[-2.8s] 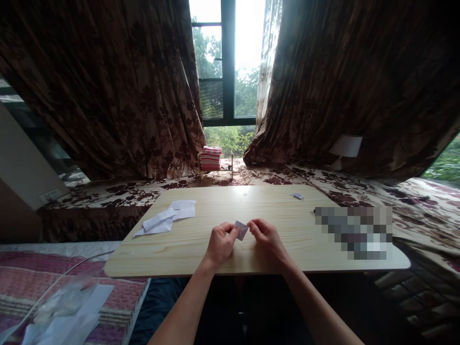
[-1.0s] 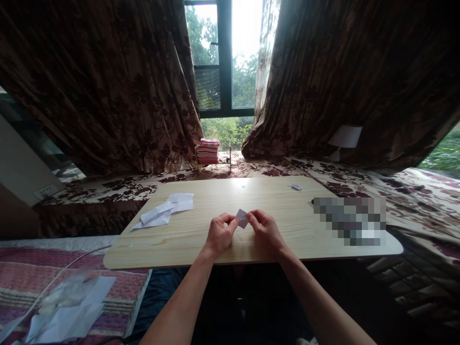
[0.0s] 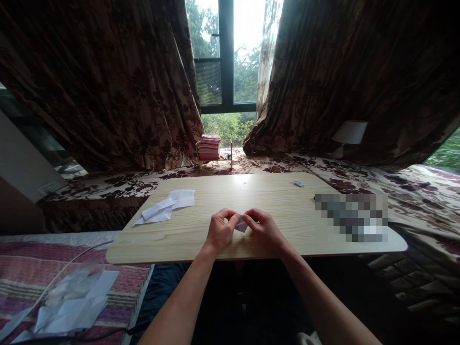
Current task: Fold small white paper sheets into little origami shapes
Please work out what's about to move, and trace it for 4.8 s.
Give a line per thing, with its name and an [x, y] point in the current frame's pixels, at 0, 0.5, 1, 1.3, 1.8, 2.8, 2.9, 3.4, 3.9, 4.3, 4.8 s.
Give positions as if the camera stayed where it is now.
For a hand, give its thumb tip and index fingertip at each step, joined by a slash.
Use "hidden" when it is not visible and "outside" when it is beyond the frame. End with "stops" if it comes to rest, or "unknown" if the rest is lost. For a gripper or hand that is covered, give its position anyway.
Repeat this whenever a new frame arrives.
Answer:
small folded white paper: [241, 224] [240, 221] [244, 217] [245, 219] [246, 221] [246, 223] [246, 223] [247, 220] [245, 222] [243, 215] [238, 222]
right hand: [244, 217]/[245, 222] [244, 216]/[243, 219] [247, 212]/[248, 217] [244, 213]/[244, 218] [246, 212]/[247, 218] [246, 212]/[247, 218] [247, 212]/[247, 217] [248, 211]/[248, 215] [246, 216]/[245, 218] [250, 209]/[248, 214] [242, 217]/[242, 223]

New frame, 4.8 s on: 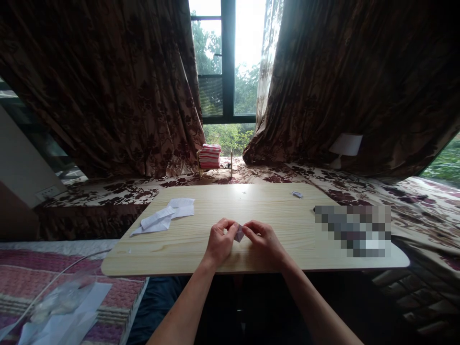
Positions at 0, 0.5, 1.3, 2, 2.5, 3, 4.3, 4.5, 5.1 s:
small folded white paper: [239, 233] [242, 224] [241, 221] [243, 227] [241, 236] [242, 240] [246, 234] [247, 234] [242, 233]
left hand: [239, 223]/[241, 230] [241, 224]/[245, 228] [238, 222]/[242, 229] [241, 227]/[243, 232] [244, 240]/[247, 236] [243, 246]/[250, 243] [238, 238]/[242, 228] [237, 237]/[243, 228] [234, 231]/[238, 228]
right hand: [243, 228]/[242, 234] [247, 222]/[247, 228] [249, 220]/[248, 228] [249, 225]/[247, 220] [248, 239]/[243, 231] [247, 238]/[241, 233] [252, 231]/[247, 235] [252, 232]/[247, 235] [247, 236]/[246, 225]

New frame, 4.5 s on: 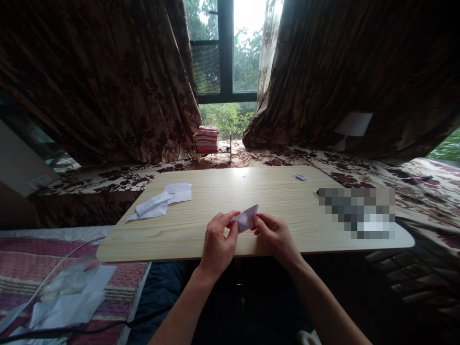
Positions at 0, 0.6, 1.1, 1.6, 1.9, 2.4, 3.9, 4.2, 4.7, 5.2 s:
small folded white paper: [246, 219] [241, 218] [243, 217] [244, 217] [244, 217] [243, 216] [245, 213] [244, 212] [243, 213] [240, 211]
left hand: [236, 223]/[242, 213] [232, 216]/[237, 213] [232, 213]/[236, 216] [235, 210]/[236, 209] [234, 209]/[236, 208] [232, 205]/[233, 208] [241, 210]/[243, 214] [246, 210]/[251, 215] [245, 210]/[250, 215] [243, 208]/[247, 211]
right hand: [251, 217]/[246, 220] [246, 221]/[245, 210] [246, 222]/[242, 213] [246, 221]/[242, 219] [246, 224]/[242, 220] [248, 220]/[243, 213] [253, 212]/[250, 208] [251, 213]/[249, 211] [252, 209]/[249, 213] [253, 214]/[248, 209]

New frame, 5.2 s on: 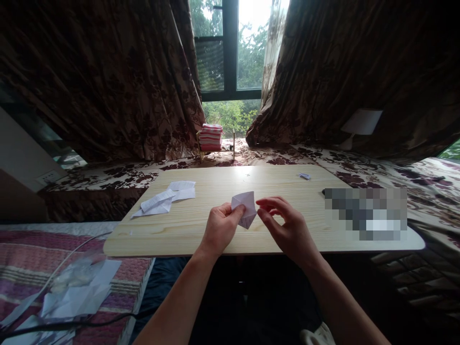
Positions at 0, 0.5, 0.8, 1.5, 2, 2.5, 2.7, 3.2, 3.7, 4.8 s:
small folded white paper: [244, 209] [241, 206] [239, 204] [239, 202] [240, 207] [248, 215] [249, 217] [249, 220] [247, 233] [249, 236]
left hand: [248, 205]/[251, 209] [243, 201]/[247, 208] [243, 200]/[247, 204] [241, 197]/[244, 200] [241, 198]/[243, 201] [250, 204]/[254, 206] [245, 201]/[252, 204] [245, 205]/[249, 208] [237, 222]/[240, 214] [258, 254]/[251, 237]
right hand: [257, 212]/[253, 207] [255, 220]/[247, 219] [252, 222]/[252, 221] [251, 222]/[247, 222] [249, 233]/[247, 232] [255, 209]/[256, 209] [257, 209]/[257, 212] [257, 215]/[259, 210] [255, 230]/[253, 219] [255, 227]/[253, 230]

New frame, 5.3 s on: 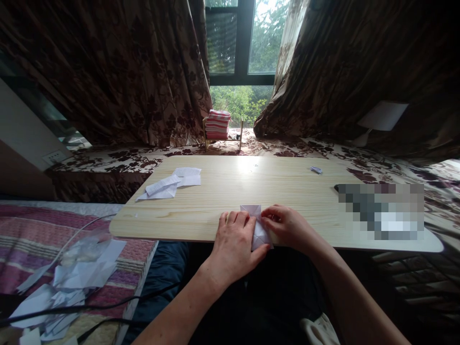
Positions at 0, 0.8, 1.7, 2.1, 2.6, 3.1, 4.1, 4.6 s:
small folded white paper: [257, 226] [256, 227] [256, 228] [255, 228] [256, 228] [254, 228] [256, 228] [247, 212]
left hand: [269, 246]/[259, 222] [267, 251]/[266, 223] [255, 250]/[259, 222] [255, 251]/[257, 222] [252, 248]/[255, 218] [256, 244]/[253, 210] [250, 207]/[247, 190] [247, 198]/[250, 202]
right hand: [262, 218]/[260, 221] [264, 215]/[261, 221] [259, 220]/[262, 225] [259, 219]/[262, 224] [261, 221]/[260, 224] [260, 222]/[262, 226] [261, 215]/[263, 222] [259, 201]/[257, 207]

